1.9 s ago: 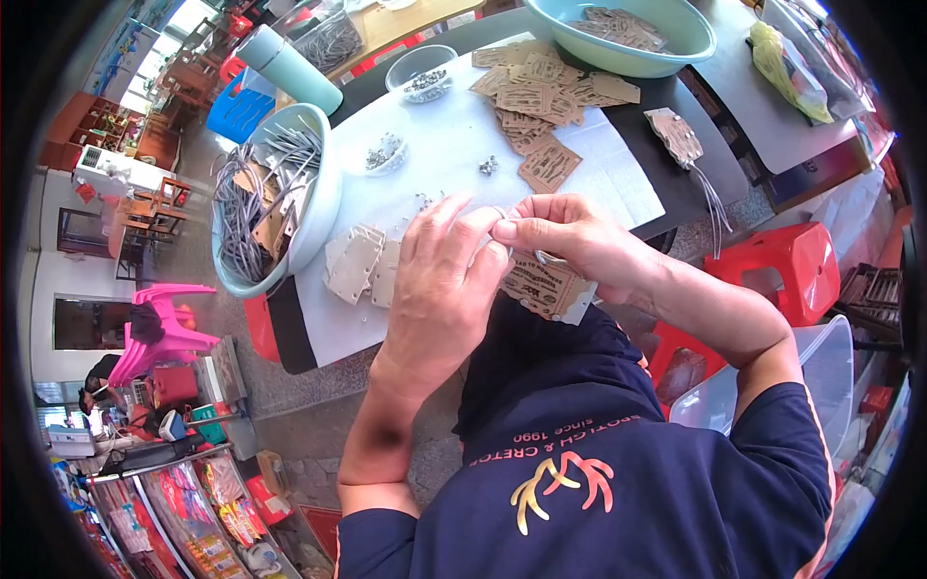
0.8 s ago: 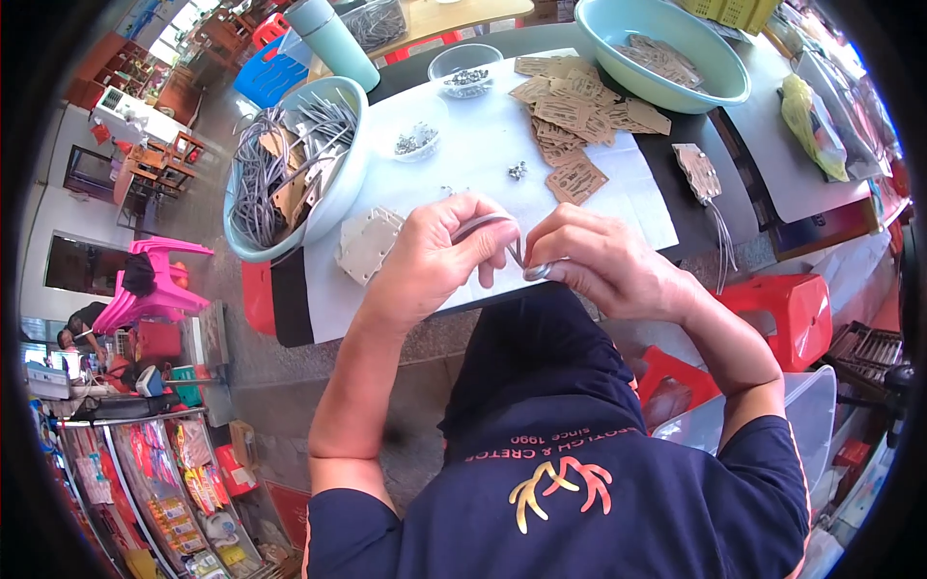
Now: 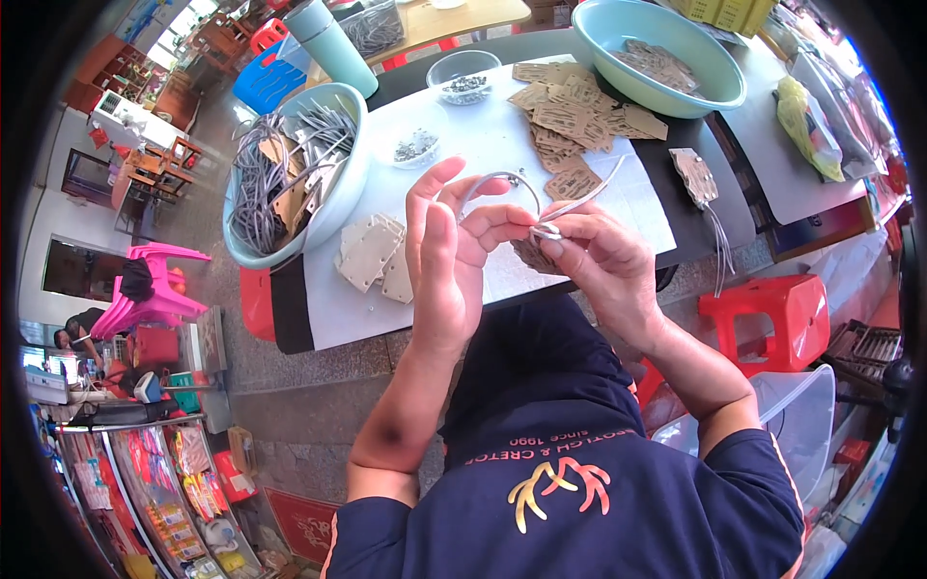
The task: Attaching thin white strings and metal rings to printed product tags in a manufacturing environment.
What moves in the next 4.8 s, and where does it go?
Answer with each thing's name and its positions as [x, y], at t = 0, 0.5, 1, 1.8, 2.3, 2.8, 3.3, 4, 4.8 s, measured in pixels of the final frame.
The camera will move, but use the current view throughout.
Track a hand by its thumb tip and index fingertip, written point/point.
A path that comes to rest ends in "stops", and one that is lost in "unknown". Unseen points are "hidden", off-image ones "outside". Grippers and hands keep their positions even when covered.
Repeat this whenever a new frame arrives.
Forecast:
printed tag with knotted grey cord: [539, 250] [550, 242] [543, 271] [523, 216] [541, 234] [543, 232] [542, 242] [537, 241] [512, 228]
left hand: [418, 207]/[462, 160] [523, 252]/[509, 243] [526, 236]/[519, 224] [505, 207]/[458, 162] [512, 202]/[483, 194] [516, 205]/[510, 193] [516, 210]/[504, 204] [503, 211]/[493, 201] [480, 187]/[469, 178]
right hand: [541, 254]/[537, 235] [558, 245]/[552, 222] [548, 244]/[539, 224] [526, 204]/[548, 154] [532, 204]/[544, 158] [543, 190]/[545, 152] [530, 205]/[532, 155] [534, 181]/[533, 150] [527, 179]/[501, 195]

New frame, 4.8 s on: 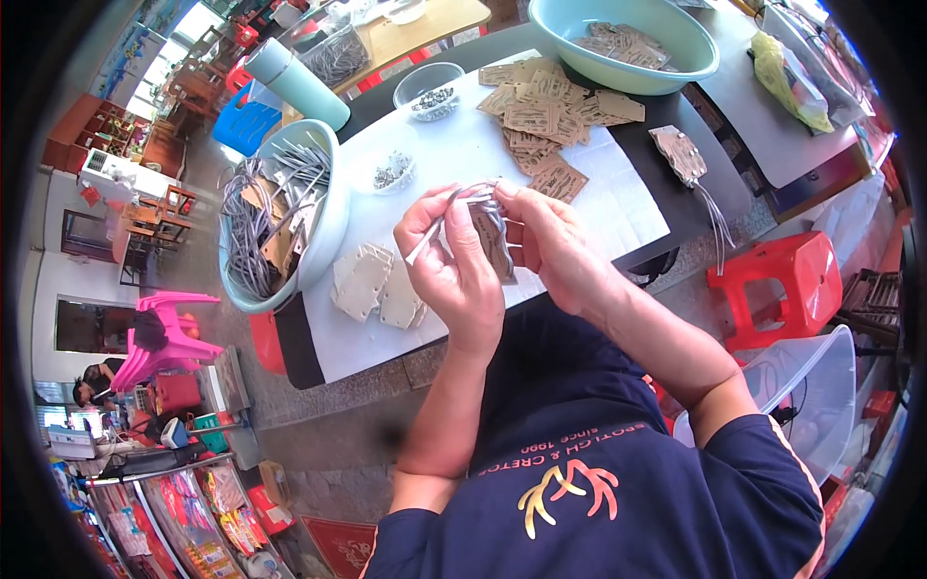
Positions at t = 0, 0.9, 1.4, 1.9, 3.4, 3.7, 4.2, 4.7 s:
printed tag with knotted grey cord: [492, 242] [515, 268] [553, 269] [575, 271] [570, 276] [571, 270] [573, 268] [568, 278]
left hand: [452, 207]/[441, 198] [409, 204]/[413, 194] [379, 207]/[342, 174] [481, 244]/[479, 247] [464, 246]/[468, 237] [461, 237]/[467, 230] [485, 255]/[480, 244] [490, 263]/[482, 260]
right hand: [500, 189]/[479, 208] [473, 201]/[458, 232] [487, 228]/[500, 252] [509, 252]/[504, 249] [511, 248]/[490, 253] [513, 241]/[490, 248] [507, 221]/[499, 256] [495, 246]/[504, 278]

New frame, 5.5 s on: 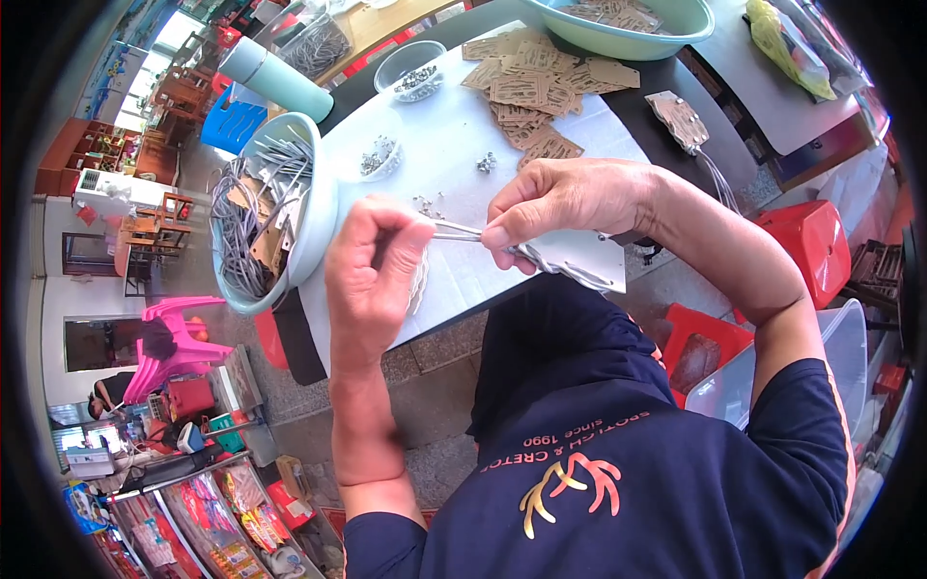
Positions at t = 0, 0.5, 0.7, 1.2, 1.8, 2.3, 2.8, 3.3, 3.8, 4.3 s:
printed tag with knotted grey cord: [578, 261] [580, 264] [577, 271] [593, 305] [608, 333] [497, 208] [487, 253] [479, 229] [465, 235] [474, 268]
left hand: [425, 223]/[412, 227] [441, 270]/[439, 261] [448, 270]/[448, 270] [505, 297]/[489, 296] [443, 338]/[431, 332] [503, 218]/[481, 179] [483, 221]/[487, 194] [464, 237]/[453, 204] [465, 248]/[456, 225] [483, 252]/[462, 194]
right hand: [484, 240]/[497, 266] [500, 238]/[510, 274] [499, 245]/[509, 278] [517, 292]/[528, 326] [544, 344]/[545, 352] [514, 152]/[503, 163] [520, 195]/[498, 157] [519, 178]/[511, 181] [522, 184]/[509, 181] [511, 227]/[513, 224]

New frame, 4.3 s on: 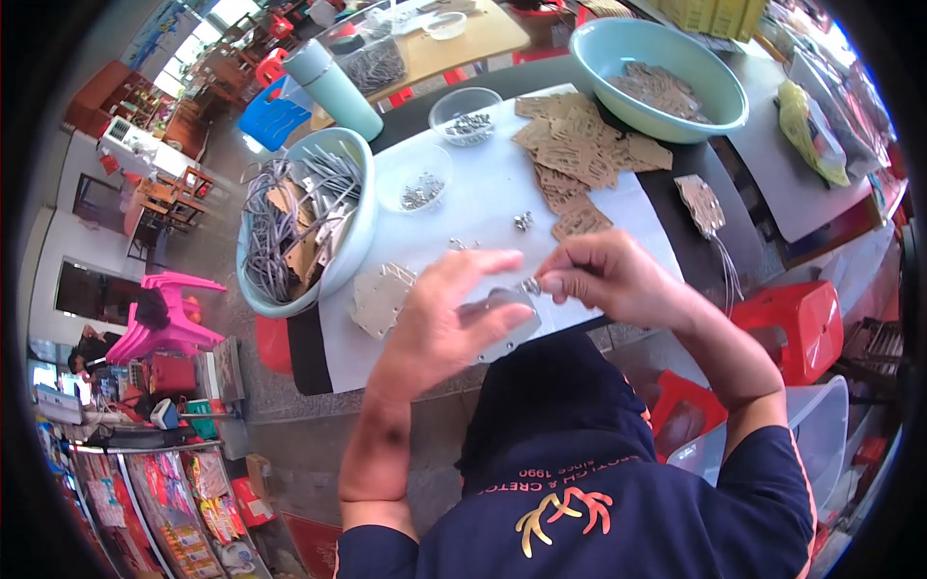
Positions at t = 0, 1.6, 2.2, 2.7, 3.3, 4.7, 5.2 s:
printed tag with knotted grey cord: [505, 318] [704, 175] [703, 189] stops
left hand: [520, 307]/[509, 251] [546, 412]/[569, 370] [556, 414]/[564, 395] [574, 418]/[576, 399] [568, 416]/[569, 405] [307, 267]/[297, 270] [430, 315]/[428, 307]
right hand: [546, 288]/[546, 285] [722, 201]/[717, 202] [731, 200]/[735, 184] [692, 225]/[692, 185] [629, 243]/[621, 226] [588, 273]/[579, 263] [697, 106]/[683, 90]

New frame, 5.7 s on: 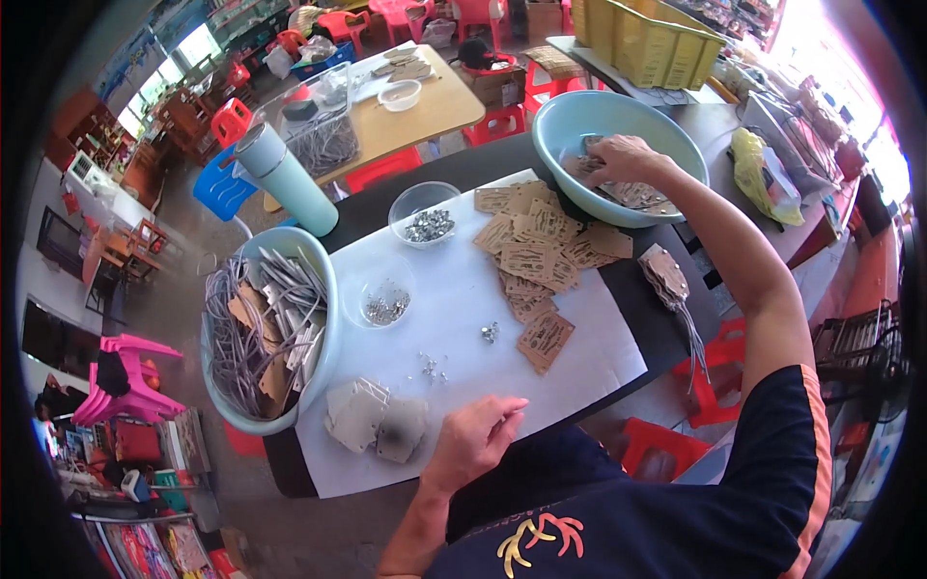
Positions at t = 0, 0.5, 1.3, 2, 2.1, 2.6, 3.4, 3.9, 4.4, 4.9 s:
brown printed tag with rivets: [591, 162] [600, 128] [476, 353] [473, 391] [477, 386] [482, 403] [477, 408] [487, 409] [494, 413] [494, 418]
left hand: [518, 417]/[524, 403] [523, 422]/[529, 408] [454, 388]/[444, 363] [421, 395]/[423, 374] [390, 398]/[389, 374] [450, 410]/[437, 392] [439, 408]/[428, 398] [444, 414]/[431, 408] [460, 422]/[441, 414] [460, 421]/[460, 407]
right hand: [596, 185]/[597, 161] [613, 136]/[613, 140] [484, 370]/[478, 368] [513, 354]/[504, 365] [516, 352]/[508, 361] [517, 369]/[515, 377] [510, 398]/[506, 394] [516, 396]/[511, 388] [517, 384]/[512, 386] [513, 390]/[504, 392]

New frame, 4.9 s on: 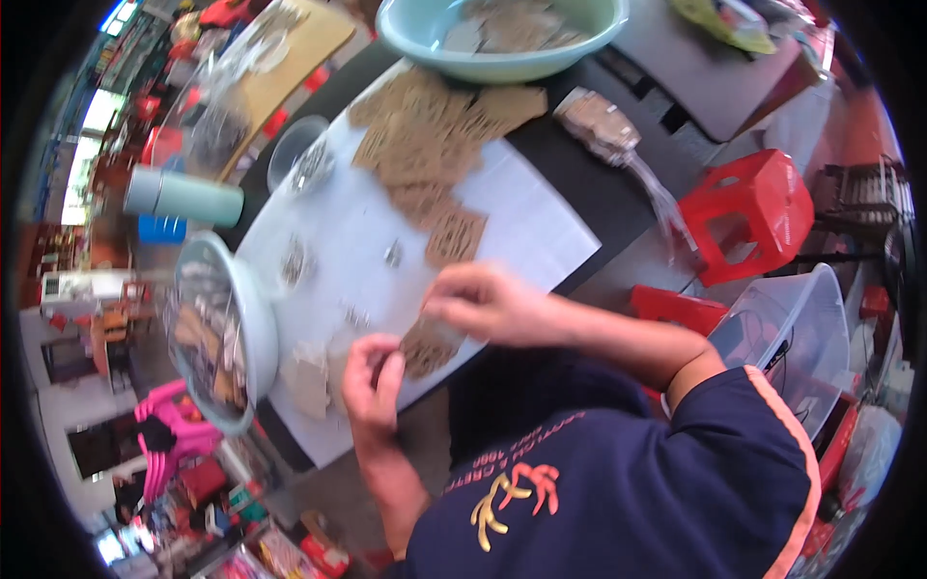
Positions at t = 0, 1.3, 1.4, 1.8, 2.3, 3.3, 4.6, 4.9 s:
brown printed tag with rivets: [429, 345] [420, 369] [423, 365] [385, 384] stops
long grey cord: hidden hidden hidden hidden [185, 357] [238, 318] [744, 286] [812, 280]
left hand: [395, 358]/[391, 343] [414, 346]/[416, 331] [418, 345]/[421, 330] [303, 365]/[294, 357] [179, 393]/[181, 393] [180, 392]/[185, 351] outside outside
right hand: [433, 310]/[430, 313] [460, 291]/[454, 288] [471, 243]/[465, 237] [450, 239]/[447, 231] [439, 281]/[434, 273] [181, 307]/[199, 310] [766, 236]/[742, 261] [839, 248]/[823, 251]

